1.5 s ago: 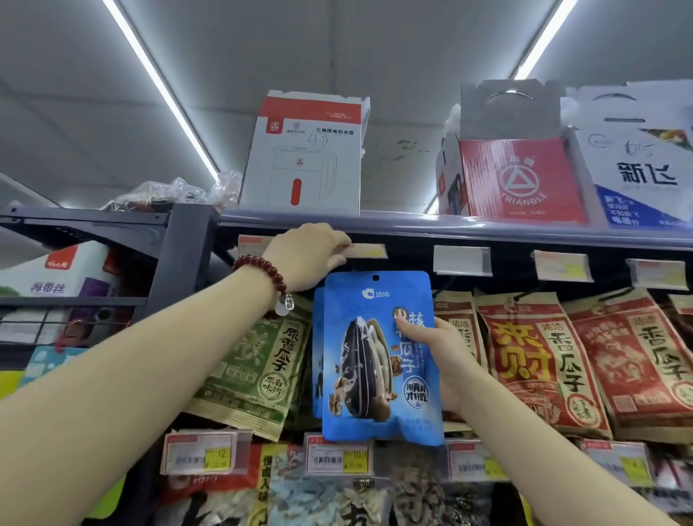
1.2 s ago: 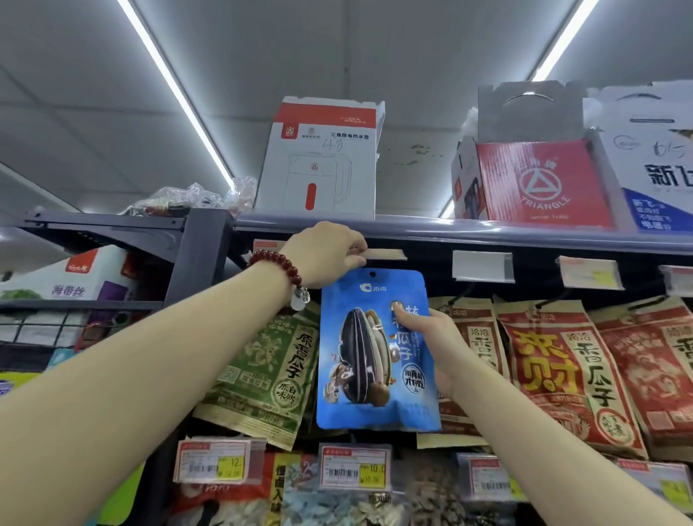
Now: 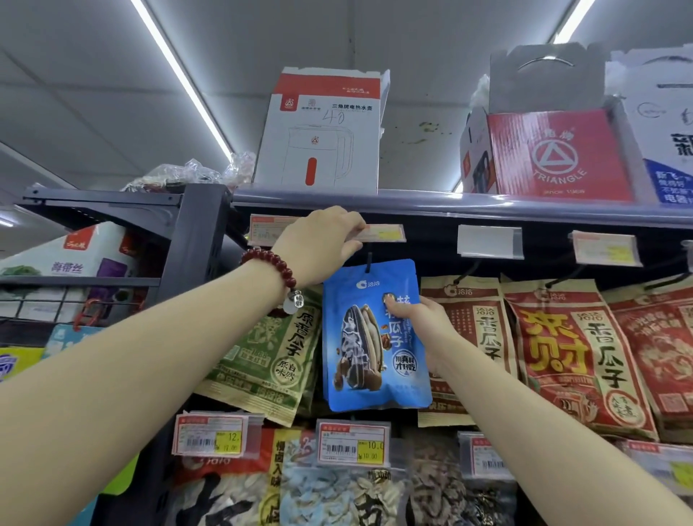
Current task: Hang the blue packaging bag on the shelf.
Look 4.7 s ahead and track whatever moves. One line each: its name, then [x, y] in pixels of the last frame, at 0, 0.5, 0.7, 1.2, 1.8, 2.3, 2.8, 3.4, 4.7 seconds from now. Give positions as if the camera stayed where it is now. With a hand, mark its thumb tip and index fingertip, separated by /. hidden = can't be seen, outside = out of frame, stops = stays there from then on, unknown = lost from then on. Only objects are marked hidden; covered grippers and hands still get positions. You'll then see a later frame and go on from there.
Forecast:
left hand: [362, 239]/[365, 221] [352, 249]/[367, 217] [348, 264]/[364, 237] [413, 402]/[419, 384] outside unknown
right hand: [382, 302]/[381, 301] [379, 323]/[384, 325] [386, 340]/[390, 339] [456, 416]/[455, 403] unknown

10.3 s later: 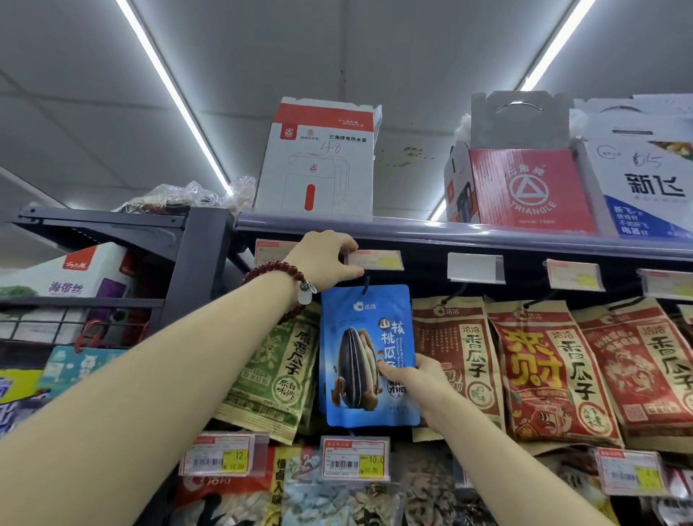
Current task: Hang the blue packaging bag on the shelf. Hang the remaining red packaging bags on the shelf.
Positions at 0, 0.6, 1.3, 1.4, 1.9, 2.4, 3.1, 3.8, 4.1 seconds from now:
blue sunflower seed bag: [369, 356] [371, 357] [421, 370] stops
left hand: [364, 267]/[358, 241] [374, 317]/[374, 298] outside outside unknown
right hand: [375, 369]/[382, 363] [401, 404]/[413, 415] outside outside unknown

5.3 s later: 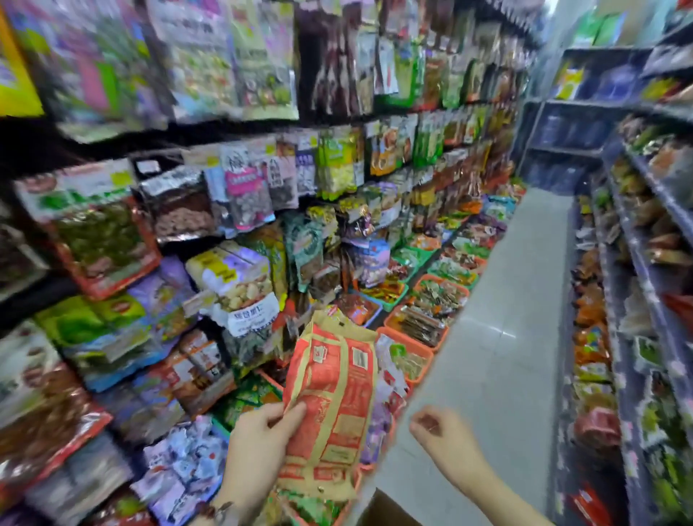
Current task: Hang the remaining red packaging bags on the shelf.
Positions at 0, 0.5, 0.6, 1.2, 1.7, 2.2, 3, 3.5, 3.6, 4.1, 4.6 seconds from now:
red and tan sunflower seed bag: [328, 403] outside outside hidden hidden outside hidden hidden hidden hidden hidden
left hand: [308, 407]/[310, 435] outside outside unknown
right hand: [409, 430]/[412, 439] [108, 311]/[107, 321] [14, 296]/[1, 304] outside outside outside unknown

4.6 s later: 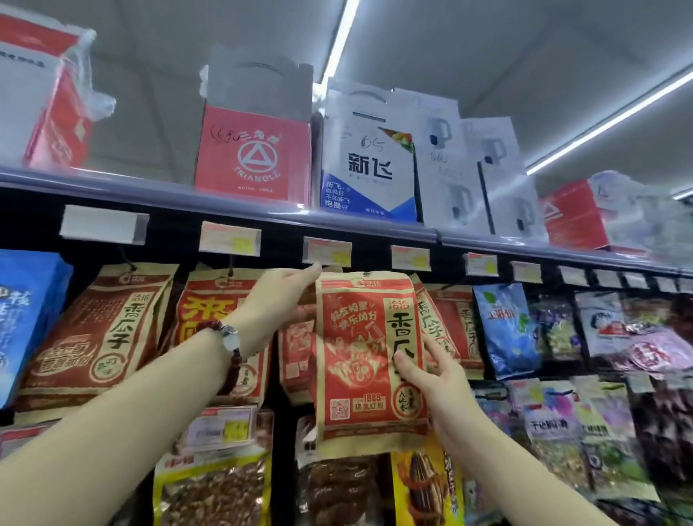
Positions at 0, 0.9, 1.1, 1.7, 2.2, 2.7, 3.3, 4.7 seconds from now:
red and tan sunflower seed bag: [369, 363] [363, 352] [370, 353] [379, 357] [352, 338] [332, 324] [327, 337] [300, 361]
clear flip-up price tag holder: [327, 252] [327, 252] [327, 252] [329, 251] [336, 235] [337, 237] [337, 242] hidden
left hand: [323, 267]/[335, 285] [315, 268]/[320, 264] [314, 258]/[316, 252] [319, 261]/[319, 227] [326, 226]/[320, 231] [327, 228]/[322, 238] [326, 241]/[322, 232] outside
right hand: [393, 353]/[403, 329] [381, 341]/[393, 316] [385, 341]/[398, 313] [390, 349]/[400, 323] [364, 322]/[375, 302] [345, 312]/[353, 303] [341, 321]/[346, 315] outside

